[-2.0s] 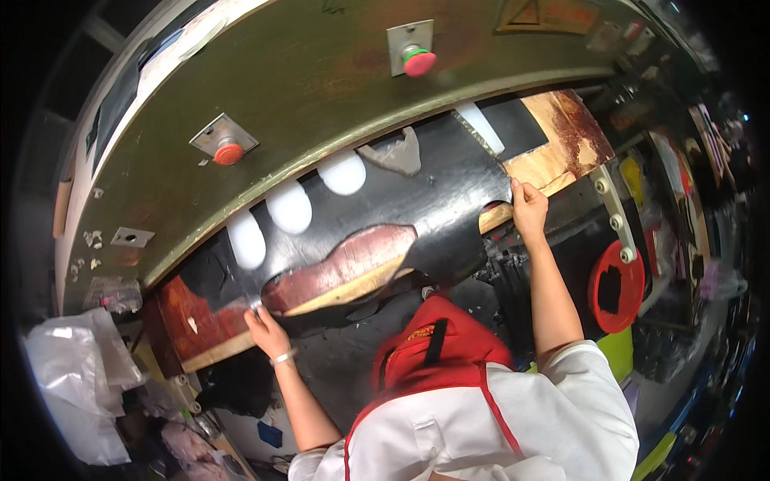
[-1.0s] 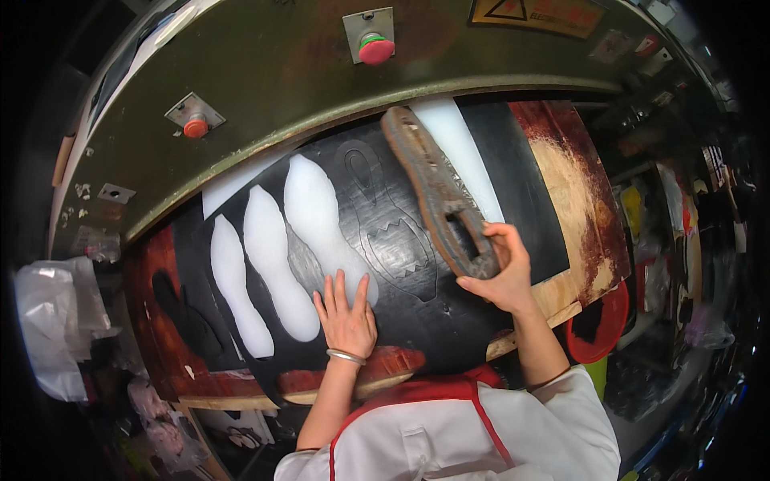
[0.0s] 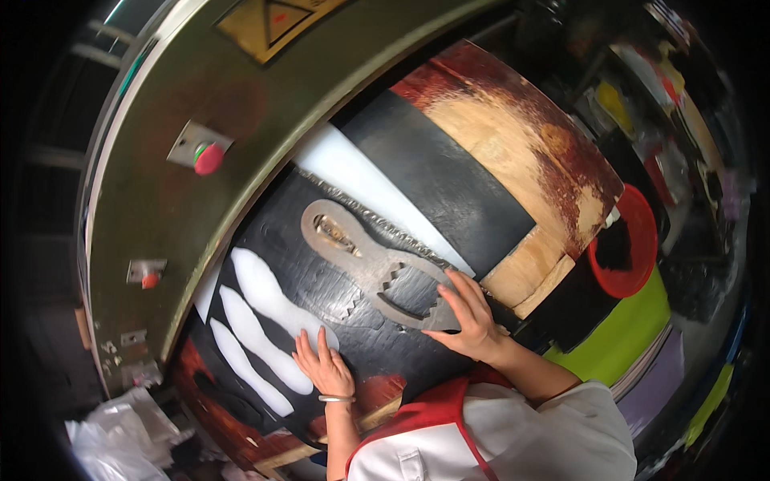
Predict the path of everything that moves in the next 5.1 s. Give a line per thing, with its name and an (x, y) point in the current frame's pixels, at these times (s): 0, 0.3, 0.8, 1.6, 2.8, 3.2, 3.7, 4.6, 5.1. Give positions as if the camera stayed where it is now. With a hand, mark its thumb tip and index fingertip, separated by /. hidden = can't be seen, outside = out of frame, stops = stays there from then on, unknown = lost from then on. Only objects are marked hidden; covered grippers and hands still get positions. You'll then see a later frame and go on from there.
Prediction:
metal sole-shaped cutting die: (379, 267) (368, 262) (358, 221) (376, 224) hidden (390, 256) (408, 296) (604, 300) (604, 300)
black sheet with sole-shaped cutouts: (325, 307) (323, 303) (321, 303) (325, 314) (374, 336) (363, 332) (380, 353) stops
worn red wooden sliding board with white cutting pad: (385, 265) (385, 265) (370, 275) (391, 303) (420, 337) (413, 324) stops
left hand: (331, 352)/(321, 329) (317, 345)/(295, 324) (275, 346)/(255, 330) (266, 397)/(253, 392) (245, 386)/(242, 387) (250, 402)/(250, 403) (328, 393)/(311, 371) (512, 414)/(491, 361) (515, 417)/(499, 371)
right hand: (430, 328)/(440, 286) (418, 323)/(428, 275) (409, 276)/(409, 227) (412, 245)/(424, 197) (450, 248)/(469, 243) (475, 295)/(485, 306) (437, 368)/(431, 307) (534, 378)/(542, 341) (530, 383)/(531, 352)

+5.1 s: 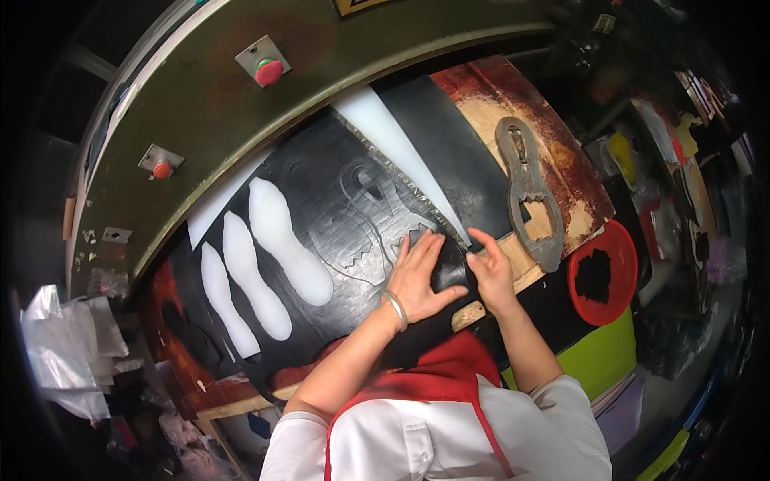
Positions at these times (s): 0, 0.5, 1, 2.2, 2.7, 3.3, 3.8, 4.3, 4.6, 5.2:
black sheet with sole-shaped cutouts: (337, 247) (351, 254) (333, 260) (325, 292) (328, 270) (336, 272) (331, 273) (347, 261) (321, 280) (299, 359)
black cut sole piece: (395, 216) (276, 201) hidden hidden hidden hidden hidden hidden hidden hidden
black cut sole piece: (343, 228) (343, 228) (343, 228) (274, 227) (126, 310) (185, 337) stops
left hand: (455, 287)/(441, 240) (265, 209)/(251, 189) (411, 308)/(401, 259) (209, 224)/(213, 221) (96, 318)/(99, 321) (245, 331)/(229, 314) (283, 303)/(277, 297) (228, 334)/(215, 328) (270, 360)/(259, 358) (337, 468)/(341, 461)
right hand: (467, 254)/(468, 229) (496, 267)/(498, 255) (433, 285)/(427, 253) (416, 275)/(427, 287) (441, 274)/(451, 287) (444, 273)/(449, 284) (480, 277)/(486, 276) (481, 242)/(489, 230) (441, 169)/(448, 154) (231, 273)/(229, 257)

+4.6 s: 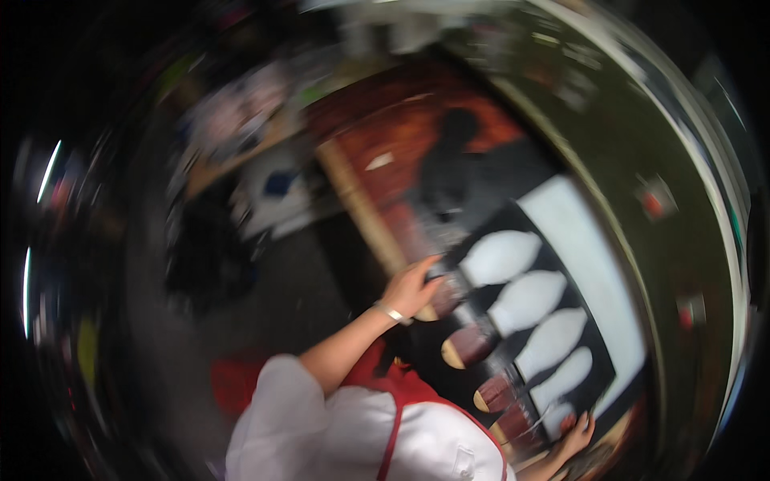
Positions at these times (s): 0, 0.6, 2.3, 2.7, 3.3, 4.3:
black sheet with sole-shaped cutouts: (517, 331) (430, 304) (210, 269) (208, 275) hidden hidden
left hand: (440, 281)/(435, 262) (295, 355)/(303, 358) (194, 340)/(194, 336) (204, 400)/(208, 401) (202, 386)/(204, 385) (136, 251)/(139, 251)
right hand: (589, 410)/(594, 410) (559, 267)/(565, 259) (243, 280)/(250, 268) (237, 334)/(243, 333) (165, 293)/(167, 291) (114, 244)/(115, 243)

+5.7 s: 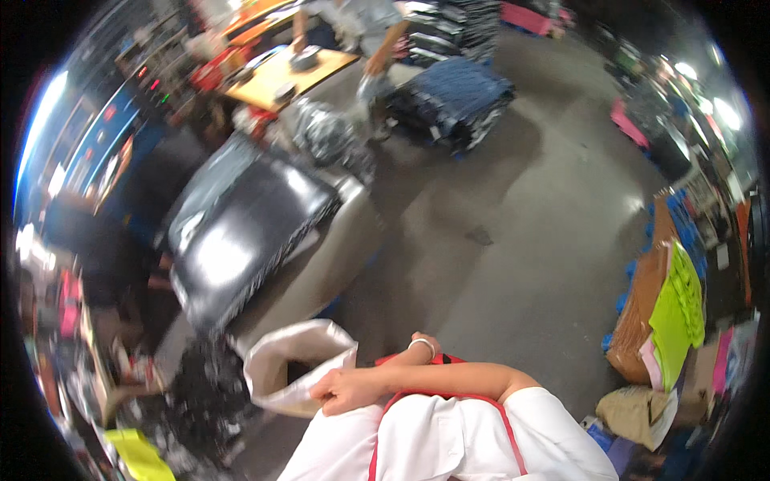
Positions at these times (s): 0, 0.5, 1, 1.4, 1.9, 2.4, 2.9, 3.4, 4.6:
left hand: (431, 359)/(432, 353) (473, 257)/(472, 258) (500, 174)/(499, 177) (523, 129)/(521, 132) (528, 94)/(526, 97) (547, 84)/(546, 86) (535, 67)/(533, 70) (518, 51)/(516, 54) (468, 13)/(467, 15)
right hand: (327, 411)/(335, 402) (404, 187)/(410, 194) (468, 86)/(469, 93) (472, 85)/(468, 84) (526, 56)/(525, 63) (546, 42)/(543, 46) (540, 29)/(539, 34) (557, 61)/(557, 63) (486, 22)/(485, 23)

